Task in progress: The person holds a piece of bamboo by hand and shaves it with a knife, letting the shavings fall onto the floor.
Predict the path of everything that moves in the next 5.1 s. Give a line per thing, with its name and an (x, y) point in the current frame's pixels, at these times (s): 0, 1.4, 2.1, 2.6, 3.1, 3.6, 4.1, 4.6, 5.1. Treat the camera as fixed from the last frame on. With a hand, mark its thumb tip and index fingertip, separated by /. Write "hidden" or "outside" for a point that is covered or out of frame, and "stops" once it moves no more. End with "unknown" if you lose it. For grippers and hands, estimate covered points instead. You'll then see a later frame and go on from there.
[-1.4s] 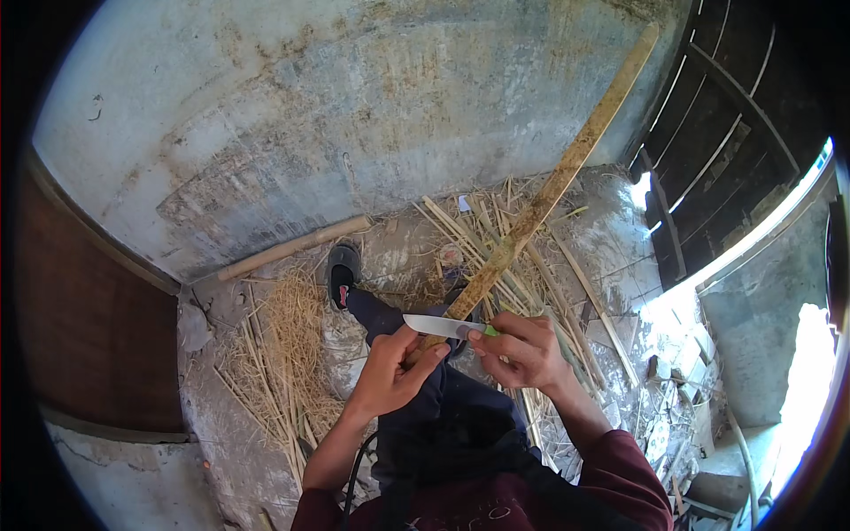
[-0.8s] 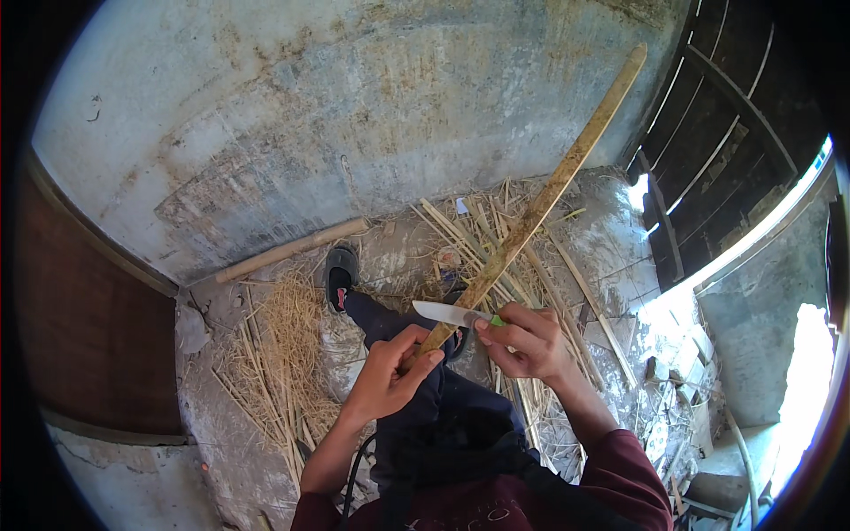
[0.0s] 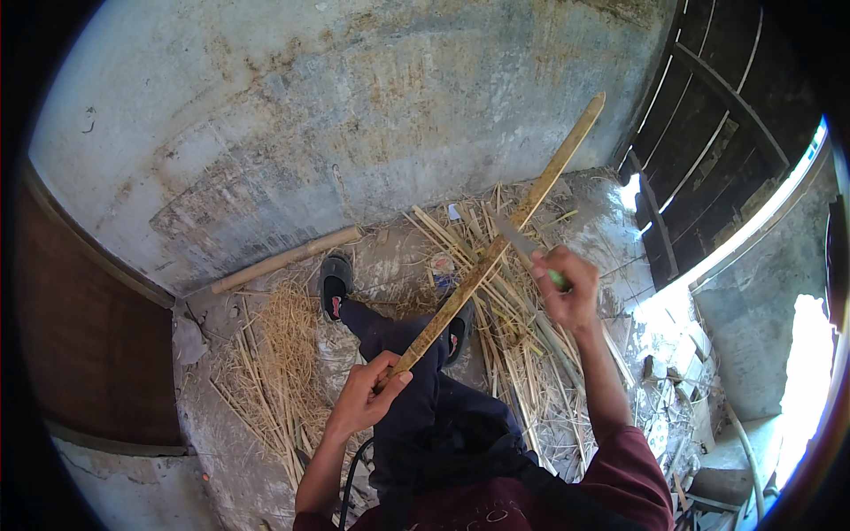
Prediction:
long bamboo strip: (505, 239) (501, 221) (508, 221) (504, 222) (501, 222) (501, 219) (490, 225) (497, 242) (481, 241)
knife with green handle: (527, 248) (495, 283) (443, 325) (509, 268) (444, 324) (443, 329) (478, 290) (458, 316) (502, 241)
left hand: (409, 376)/(404, 372) (422, 360)/(414, 382) (427, 357)/(419, 380) (419, 366)/(411, 389) (418, 361)/(412, 383) (419, 363)/(413, 388) (411, 369)/(405, 392) (436, 345)/(436, 363) (444, 318)/(438, 345)
right hand: (539, 265)/(539, 264) (505, 304)/(506, 301) (470, 341)/(458, 331) (510, 296)/(510, 295) (470, 340)/(459, 330) (466, 347)/(461, 340) (498, 303)/(499, 295) (470, 322)/(466, 312) (500, 252)/(498, 250)

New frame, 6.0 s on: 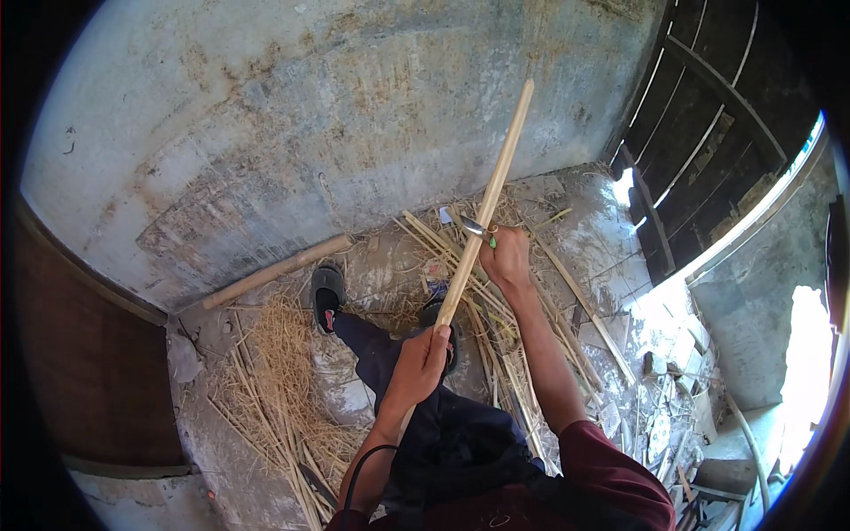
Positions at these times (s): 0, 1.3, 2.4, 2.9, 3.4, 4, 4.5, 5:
long bamboo strip: (475, 239) (511, 221) (484, 246) (484, 242) (490, 240) (492, 243) (492, 246) (490, 234)
knife with green handle: (481, 232) hidden (460, 298) (483, 254) (526, 179) (475, 286) (500, 243) (527, 180)
left hand: (444, 328)/(444, 351) (463, 332)/(455, 357) (458, 330)/(447, 335) (454, 331)/(444, 333) (454, 336)/(444, 338) stops
right hand: (485, 235)/(487, 242) (565, 229)/(571, 235) (472, 308)/(463, 296) (489, 263)/(484, 257) (527, 195)/(527, 199) (487, 293)/(483, 288) (499, 251)/(499, 251) (525, 189)/(523, 189)

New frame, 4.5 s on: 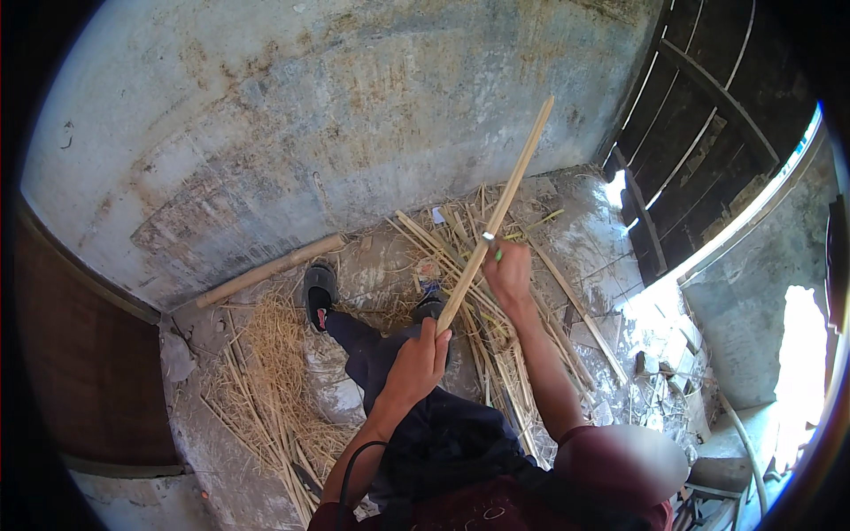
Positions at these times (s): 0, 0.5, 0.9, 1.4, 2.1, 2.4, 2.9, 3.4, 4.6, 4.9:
long bamboo strip: (483, 244) (482, 232) (475, 235) (477, 239) (478, 234) (471, 232) (465, 235) (459, 227) (478, 247) (481, 250)
knife with green handle: (491, 242) (519, 179) (453, 288) (499, 209) (466, 277) (463, 265) (480, 220) (493, 162) (526, 261) (516, 253)
right hand: (491, 249)/(491, 250) (517, 188)/(515, 189) (468, 293)/(462, 286) (495, 219)/(497, 223) (478, 286)/(469, 275) (474, 272)/(468, 261) (485, 226)/(484, 229) (495, 168)/(492, 170) (530, 266)/(532, 274) (515, 251)/(515, 251)

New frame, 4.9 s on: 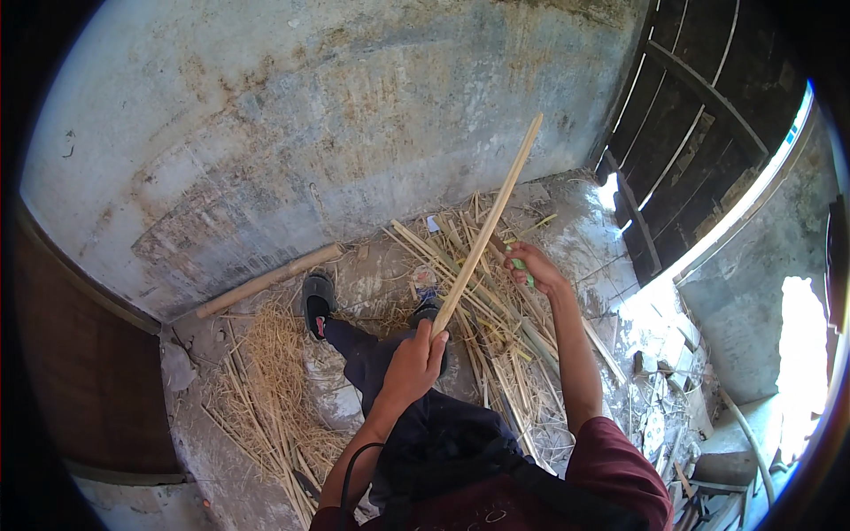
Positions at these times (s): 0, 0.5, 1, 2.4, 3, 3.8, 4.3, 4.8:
long bamboo strip: (474, 254) (474, 251) (474, 243) (468, 235) (468, 236) (467, 240) (468, 238) (475, 244)
knife with green handle: (510, 256) (550, 253) (479, 268) (489, 280) (454, 309) (477, 280) (493, 271) (483, 269)
left hand: (444, 336)/(428, 341) (441, 330)/(434, 340) (430, 325)/(438, 350) (428, 327)/(435, 347) (429, 327)/(434, 347) (429, 326)/(433, 348) (429, 326)/(434, 348) (435, 331)/(433, 350)
right hand: (509, 255)/(509, 254) (560, 262)/(562, 260) (494, 291)/(496, 283) (493, 299)/(497, 288) (465, 322)/(463, 309) (486, 292)/(487, 293) (491, 287)/(490, 290) (488, 284)/(493, 287)

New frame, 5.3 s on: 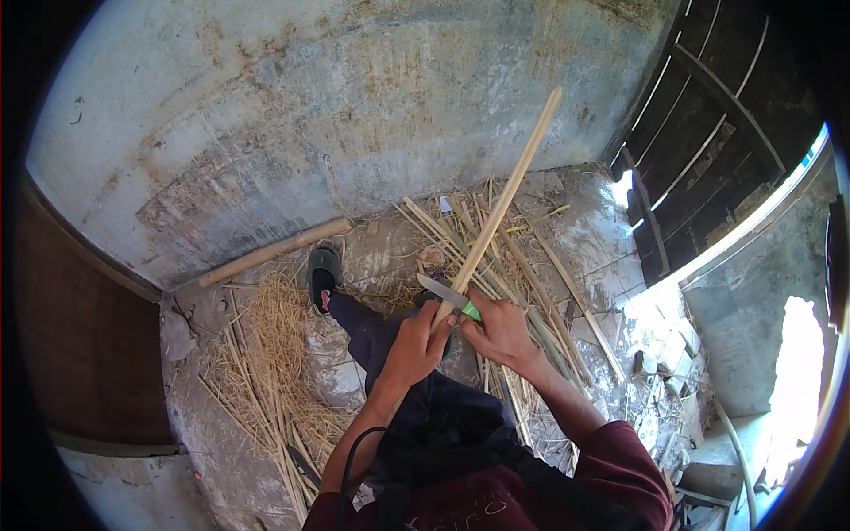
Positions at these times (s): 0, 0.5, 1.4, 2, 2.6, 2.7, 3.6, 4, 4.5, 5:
long bamboo strip: (487, 234) (492, 236) (480, 223) (481, 223) (474, 222) (476, 222) (486, 219) (480, 224) (494, 259) (422, 266)
knife with green handle: (453, 297) (464, 297) (482, 253) (475, 249) (473, 240) (477, 237) (539, 131) (526, 138) (582, 135) (558, 332)
left hand: (453, 318)/(442, 317) (456, 319)/(446, 318) (451, 312)/(436, 315) (450, 313)/(435, 315) (447, 313)/(431, 313) (446, 314)/(431, 315) (447, 321)/(437, 322) (443, 325)/(431, 328) (426, 378)/(412, 377) (384, 372)/(399, 385)
right hand: (468, 316)/(472, 300) (470, 308)/(468, 290) (480, 257)/(479, 247) (479, 249)/(474, 244) (476, 240)/(477, 242) (479, 234)/(480, 234) (542, 143)/(539, 137) (531, 145)/(528, 144) (577, 140)/(575, 141) (551, 352)/(555, 357)

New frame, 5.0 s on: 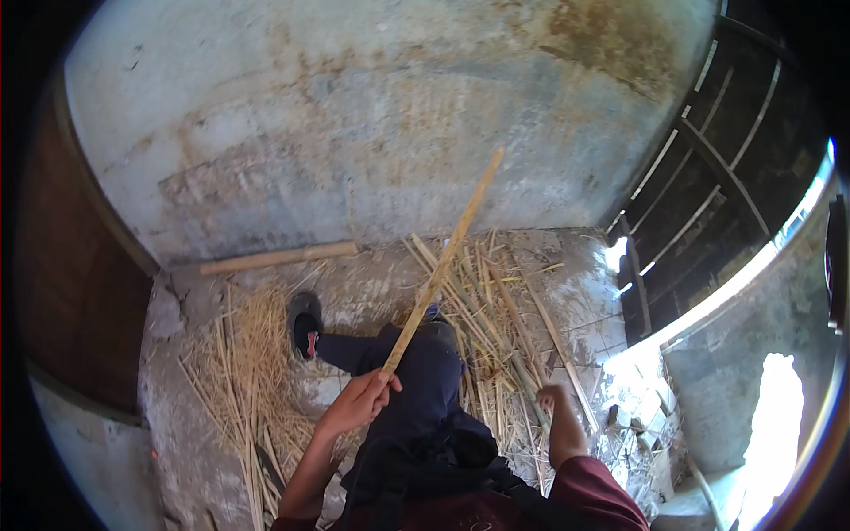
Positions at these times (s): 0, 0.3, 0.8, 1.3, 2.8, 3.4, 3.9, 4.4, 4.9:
long bamboo strip: (433, 287) (409, 293) (465, 293) (466, 302) (482, 311) (443, 286) (452, 285) (463, 290) (460, 288)
knife with green handle: (541, 380) (524, 405) (542, 303) (482, 311) (515, 280) (467, 312) (458, 312) (469, 294) (460, 301)
left hand: (383, 374)/(393, 390) (388, 346)/(395, 362) (460, 325)/(450, 336) (453, 326)/(461, 343) (459, 345)/(471, 339) (439, 324)/(441, 338) (438, 328)/(440, 341) (445, 337)/(442, 346) (442, 337)/(440, 342)
right hand: (531, 397)/(535, 403) (519, 409)/(523, 412) (541, 319)/(541, 316) (493, 329)/(497, 318) (503, 295)/(491, 292) (484, 322)/(487, 309) (478, 325)/(478, 316) (480, 314)/(477, 305) (473, 319)/(472, 309)

